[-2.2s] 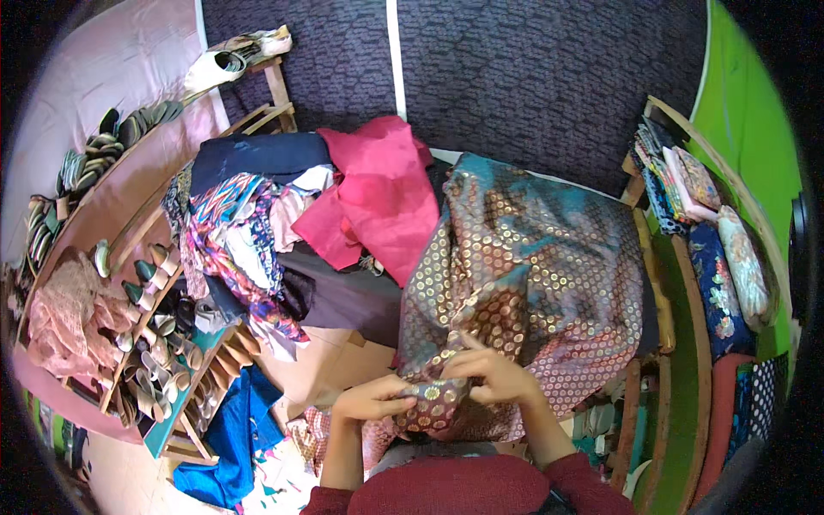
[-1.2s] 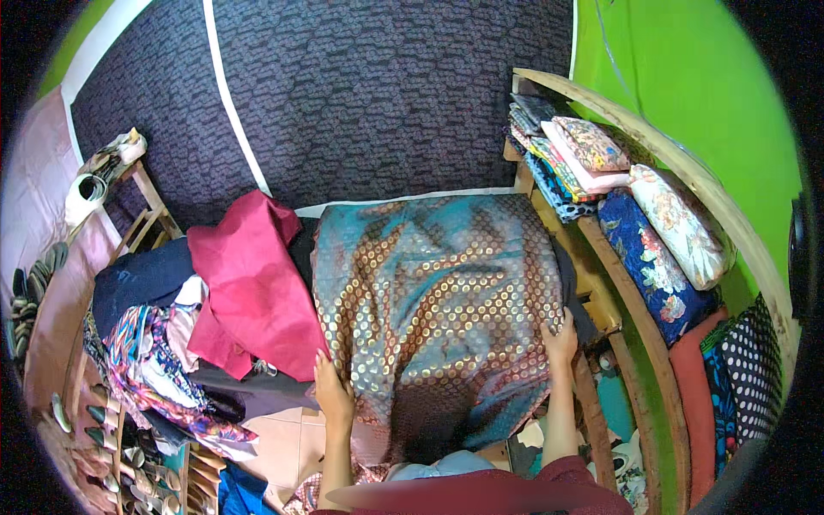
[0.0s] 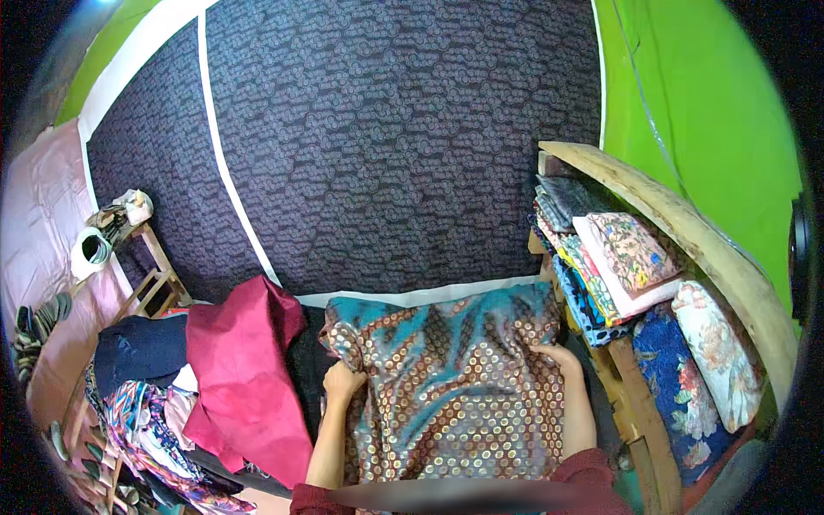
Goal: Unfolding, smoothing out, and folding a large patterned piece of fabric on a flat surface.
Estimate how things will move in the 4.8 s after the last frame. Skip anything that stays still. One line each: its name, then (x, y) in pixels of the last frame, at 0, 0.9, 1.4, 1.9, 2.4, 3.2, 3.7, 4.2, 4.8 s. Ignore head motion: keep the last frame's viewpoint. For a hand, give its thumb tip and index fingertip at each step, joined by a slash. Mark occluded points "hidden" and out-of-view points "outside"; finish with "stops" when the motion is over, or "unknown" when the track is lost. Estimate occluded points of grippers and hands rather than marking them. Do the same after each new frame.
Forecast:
teal and gold dotted brocade fabric: (451, 384) (439, 355) (433, 365) (456, 402) (440, 420) (439, 445) (429, 457) (447, 460) (434, 444)
left hand: (367, 375)/(344, 365) (333, 301)/(331, 290) (333, 326)/(328, 314) (327, 412)/(338, 414) (307, 397)/(315, 379) (291, 476)/(299, 469) (338, 458)/(325, 429) (335, 450)/(316, 428) (332, 435)/(304, 420)
right hand: (532, 346)/(535, 349) (514, 287)/(515, 284) (520, 304)/(521, 307) (573, 364)/(561, 361) (575, 355)/(555, 336) (585, 416)/(585, 416) (546, 430)/(544, 411) (563, 423)/(577, 401) (522, 404)/(566, 382)

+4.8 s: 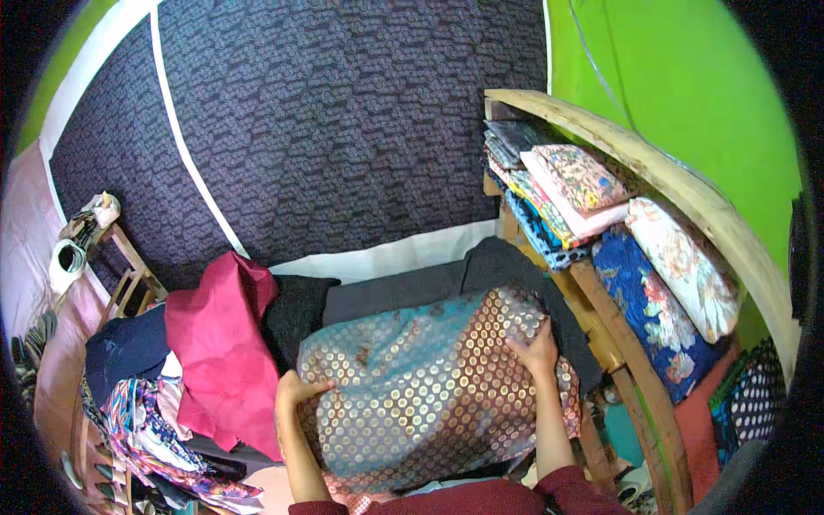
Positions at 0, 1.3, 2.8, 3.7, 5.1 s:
teal and gold dotted brocade fabric: (431, 386) (420, 294) (438, 386) (431, 413) (441, 408)
left hand: (333, 388)/(305, 378) (347, 283)/(335, 275) (308, 430)/(294, 402) (342, 441)/(335, 424) (343, 402)/(347, 390)
right hand: (512, 341)/(553, 318) (485, 248)/(497, 235) (590, 382)/(584, 379) (559, 409)/(579, 400) (567, 364)/(558, 350)

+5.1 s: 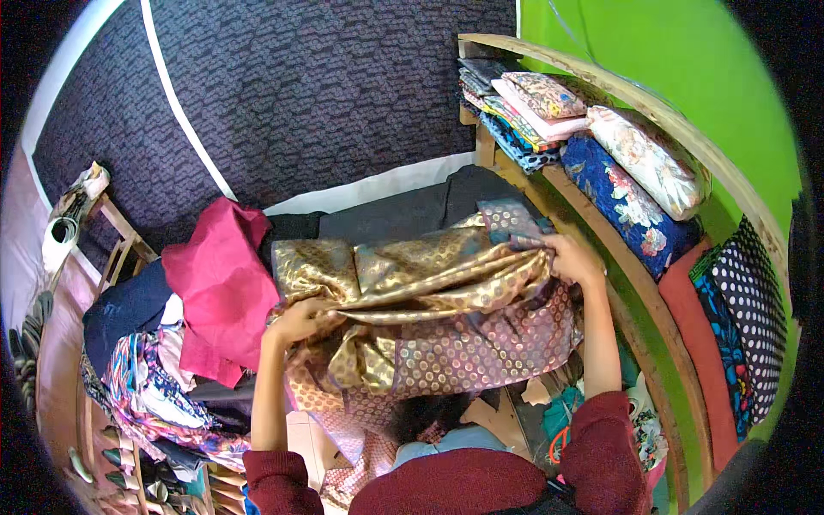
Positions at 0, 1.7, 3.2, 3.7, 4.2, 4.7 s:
teal and gold dotted brocade fabric: (431, 309) (418, 316) (422, 316) (410, 289) (381, 203) (394, 249)
left hand: (335, 317)/(337, 307) (351, 356)/(331, 331) (323, 329)/(324, 315) (308, 271)/(298, 267) (287, 145)/(286, 141) (304, 248)/(294, 238)
right hand: (544, 261)/(533, 248) (533, 288)/(549, 276) (502, 285)/(527, 273) (503, 250)/(508, 235) (447, 125)/(443, 113) (482, 187)/(484, 173)

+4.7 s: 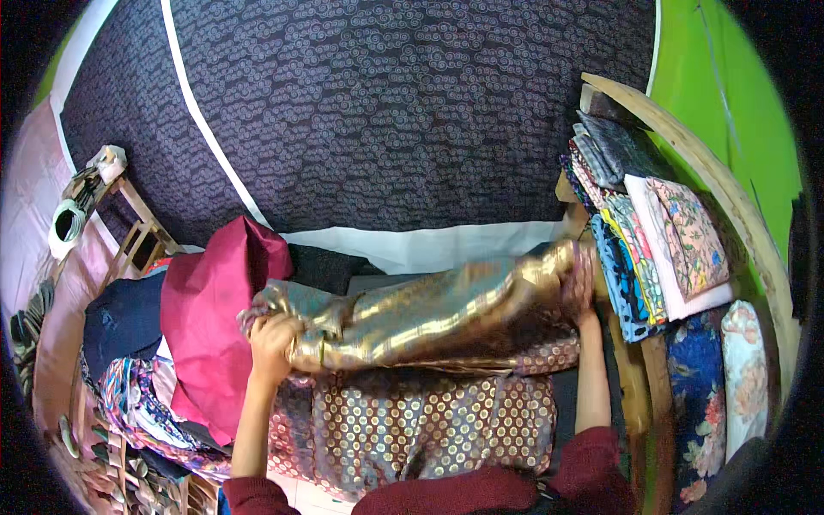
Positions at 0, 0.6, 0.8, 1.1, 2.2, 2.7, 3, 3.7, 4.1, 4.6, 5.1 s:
teal and gold dotted brocade fabric: (425, 360) (418, 428) (417, 433) (420, 442) (428, 423) (401, 424) (406, 413) (406, 425) (400, 430) (417, 361) (422, 324)
left hand: (310, 344)/(301, 327) (305, 476)/(300, 470) (305, 488)/(293, 476) (290, 489)/(284, 470) (275, 324)/(264, 329) (209, 332)/(201, 339) (303, 346)/(293, 330) (339, 351)/(340, 310) (327, 392)/(318, 380) (343, 277)/(340, 267) (349, 234)/(350, 225)
right hand: (554, 283)/(560, 265) (576, 425)/(580, 404) (579, 449)/(571, 435) (604, 416)/(587, 405) (595, 322)/(594, 335) (586, 324)/(589, 329) (589, 325)/(594, 335) (589, 346)/(598, 339) (548, 399)/(563, 365) (539, 282)/(554, 259) (529, 240)/(552, 229)

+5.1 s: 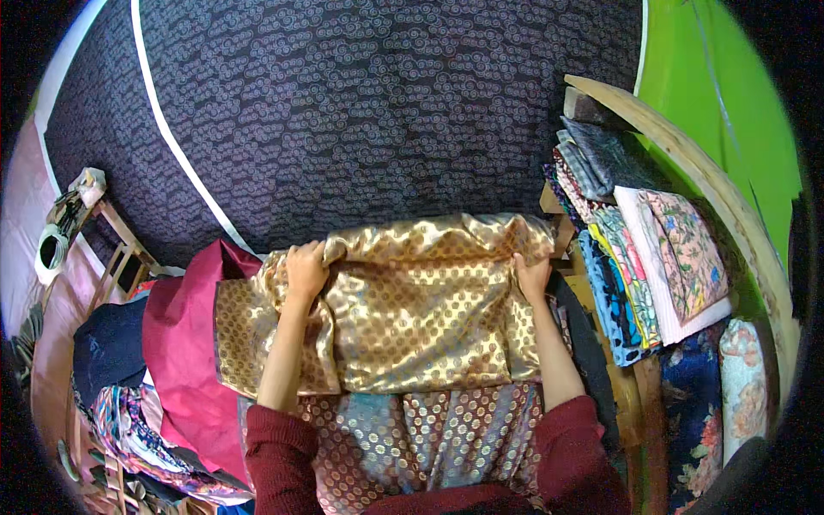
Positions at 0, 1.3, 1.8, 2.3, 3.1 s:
teal and gold dotted brocade fabric: (406, 345) (383, 456) (376, 481) (402, 460) (415, 452)
left hand: (327, 256)/(327, 246) (306, 500)/(304, 488) outside/(320, 509) (376, 438)/(356, 398) (398, 387)/(376, 393)
right hand: (515, 253)/(539, 240) (517, 496)/(513, 478) (550, 502)/(563, 485) (610, 415)/(613, 418) (595, 336)/(596, 337)

